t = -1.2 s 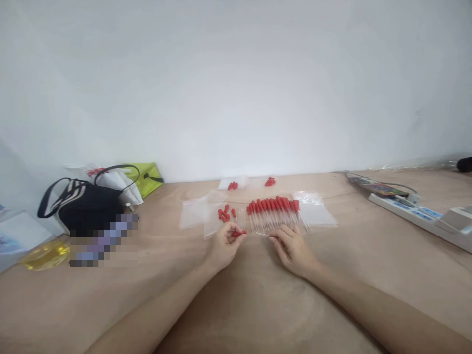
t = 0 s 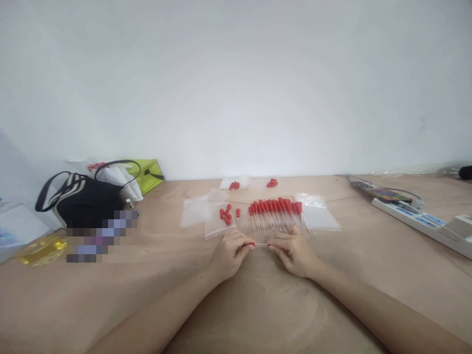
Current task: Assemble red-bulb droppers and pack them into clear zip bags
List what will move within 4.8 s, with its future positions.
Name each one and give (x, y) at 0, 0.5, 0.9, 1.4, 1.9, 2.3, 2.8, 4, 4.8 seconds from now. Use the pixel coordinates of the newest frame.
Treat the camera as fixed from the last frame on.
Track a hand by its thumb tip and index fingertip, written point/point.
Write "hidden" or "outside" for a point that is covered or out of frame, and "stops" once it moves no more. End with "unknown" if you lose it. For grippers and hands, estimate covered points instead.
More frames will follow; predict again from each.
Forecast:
red rubber bulb: (251, 244) (249, 251) (250, 248) (288, 194) (302, 208) (316, 215) stops
clear glass dropper tube: (263, 245) (265, 250) (263, 249) (293, 206) (305, 218) (316, 230) stops
red rubber bulb: hidden hidden hidden hidden hidden (228, 221) (223, 218) (245, 241) (244, 245)
left hand: (254, 245)/(257, 248) (256, 252)/(258, 253) (255, 250)/(256, 252) (225, 227)/(220, 215) (227, 229)/(225, 221) (224, 229)/(225, 222) (229, 221)/(225, 221) (244, 246)/(249, 242) (247, 246)/(253, 244)
right hand: (273, 247)/(267, 251) (273, 250)/(267, 253) (268, 252)/(265, 255) (292, 207)/(290, 213) (299, 212)/(298, 214) (267, 223)/(267, 223) (240, 216)/(246, 214) (270, 245)/(265, 247) (268, 251)/(260, 251)

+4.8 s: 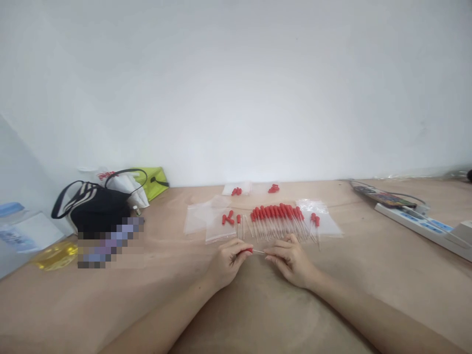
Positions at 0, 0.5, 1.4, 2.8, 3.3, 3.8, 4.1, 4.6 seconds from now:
red rubber bulb: (246, 251) (250, 259) (254, 240) (317, 222) stops
clear glass dropper tube: (260, 253) (263, 258) (267, 246) (320, 237) stops
red rubber bulb: hidden hidden hidden (227, 208) (242, 244) (249, 241) (248, 244) (248, 254)
clear glass dropper tube: hidden hidden hidden hidden (269, 239) (263, 241) (262, 247) (264, 253)
left hand: (249, 252)/(255, 249) (253, 260)/(257, 264) (242, 243)/(243, 232) (232, 211)/(233, 210) (247, 244)/(243, 243) (248, 242)/(253, 241) (249, 243)/(253, 247) (254, 253)/(255, 257)
right hand: (270, 257)/(263, 257) (271, 257)/(264, 259) (271, 242)/(271, 248) (249, 222)/(249, 224) (278, 245)/(272, 243) (275, 248)/(265, 246) (272, 253)/(262, 248) (281, 254)/(267, 254)

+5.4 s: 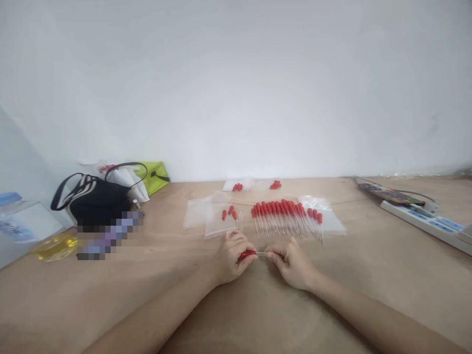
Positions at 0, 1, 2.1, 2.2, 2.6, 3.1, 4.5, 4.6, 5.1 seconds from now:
red rubber bulb: (247, 254) (247, 213) stops
clear glass dropper tube: (263, 254) hidden hidden hidden (253, 227) stops
red rubber bulb: (224, 214) (224, 214) (222, 210) (229, 224) (248, 239) (251, 246) (252, 244) (263, 222) (277, 205)
clear glass dropper tube: hidden hidden (249, 216) (258, 223) (268, 240) (265, 248) (266, 251) (275, 230) hidden
left hand: (256, 255)/(254, 257) (229, 227)/(226, 229) (228, 212)/(227, 211) (233, 226)/(230, 226) (248, 243)/(253, 237) (254, 247)/(256, 249) (246, 242)/(246, 229) (236, 233)/(234, 220) (232, 233)/(229, 222)
right hand: (268, 253)/(269, 267) (250, 222)/(250, 218) (254, 223)/(250, 218) (269, 232)/(261, 227) (280, 246)/(277, 249) (275, 253)/(271, 257) (274, 252)/(274, 260) (280, 235)/(278, 243) (280, 215)/(281, 214)

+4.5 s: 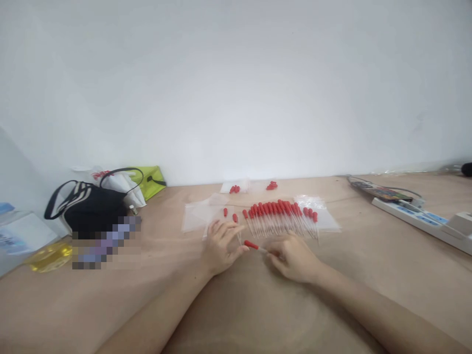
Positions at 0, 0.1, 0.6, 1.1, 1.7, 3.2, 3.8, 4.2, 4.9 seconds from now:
red rubber bulb: (251, 245) (261, 223) (274, 205) (273, 204) hidden hidden hidden hidden hidden
clear glass dropper tube: (265, 251) (273, 230) hidden hidden hidden hidden hidden hidden hidden
red rubber bulb: (235, 218) (235, 218) (235, 218) (235, 218) (229, 210) (252, 248) (248, 253) (248, 254) (281, 203)
clear glass dropper tube: hidden hidden hidden hidden (241, 231) (262, 247) (261, 252) (260, 253) hidden
left hand: (245, 244)/(244, 231) (234, 235)/(232, 222) (231, 235)/(227, 224) (233, 215)/(231, 216) (232, 207)/(232, 205) (252, 247)/(256, 252) (256, 253)/(253, 255) (257, 254)/(253, 255) (223, 231)/(223, 227)
right hand: (272, 251)/(272, 260) (277, 235)/(275, 242) (277, 215)/(278, 215) (245, 223)/(247, 224) (248, 223)/(246, 219) (273, 245)/(264, 246) (268, 250)/(266, 257) (264, 250)/(262, 258) (272, 211)/(272, 212)

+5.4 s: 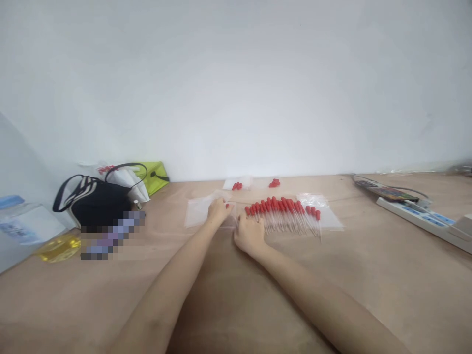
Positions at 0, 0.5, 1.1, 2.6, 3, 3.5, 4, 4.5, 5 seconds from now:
red rubber bulb: (228, 206) (235, 214) (250, 241) (249, 247) (251, 249) (282, 196) hidden hidden hidden
clear glass dropper tube: (238, 228) (264, 227) (264, 239) (263, 245) (263, 247) (288, 208) hidden hidden hidden
clear zip bag: (221, 216) (221, 216) (221, 216) (221, 216) (221, 216) (223, 213) (231, 241) (238, 255) (238, 255)
left hand: (231, 206)/(227, 204) (239, 218)/(241, 213) (254, 246)/(248, 241) (255, 249)/(256, 251) (257, 251)/(258, 253) (233, 229)/(228, 218) (245, 259)/(230, 236) (254, 271)/(256, 243) unknown
right hand: (239, 231)/(241, 223) (273, 240)/(262, 231) (276, 243)/(269, 243) (274, 246)/(269, 251) (268, 247)/(266, 253) (287, 212)/(285, 212) (279, 226)/(279, 227) (272, 263)/(263, 258) (273, 261)/(268, 258)

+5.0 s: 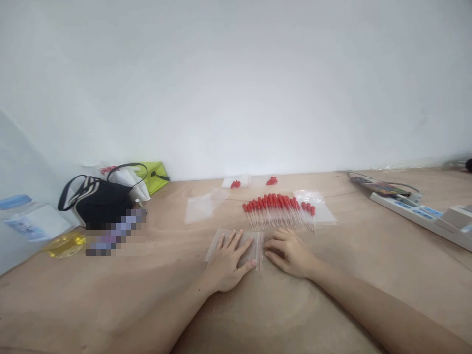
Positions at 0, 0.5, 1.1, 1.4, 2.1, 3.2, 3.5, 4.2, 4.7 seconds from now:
red rubber bulb: (308, 207) (308, 207) (308, 207) (308, 207) (308, 207) (308, 207) (308, 207) (317, 204) (294, 229)
clear glass dropper tube: hidden hidden hidden hidden hidden hidden hidden (309, 221) (278, 237)
red rubber bulb: (313, 210) (313, 210) (313, 210) (308, 205) hidden (256, 253) (256, 247) (271, 247) (274, 247)
clear glass dropper tube: (314, 226) (314, 226) (314, 226) (312, 224) hidden (243, 257) (241, 250) (255, 250) (258, 250)
clear zip bag: (233, 247) (233, 248) (247, 251) (251, 250) (252, 251) (252, 252) (252, 249) (266, 248) (268, 249)
right hand: (268, 255)/(263, 251) (264, 284)/(251, 264) (269, 285)/(263, 271) (299, 210)/(299, 210) unknown

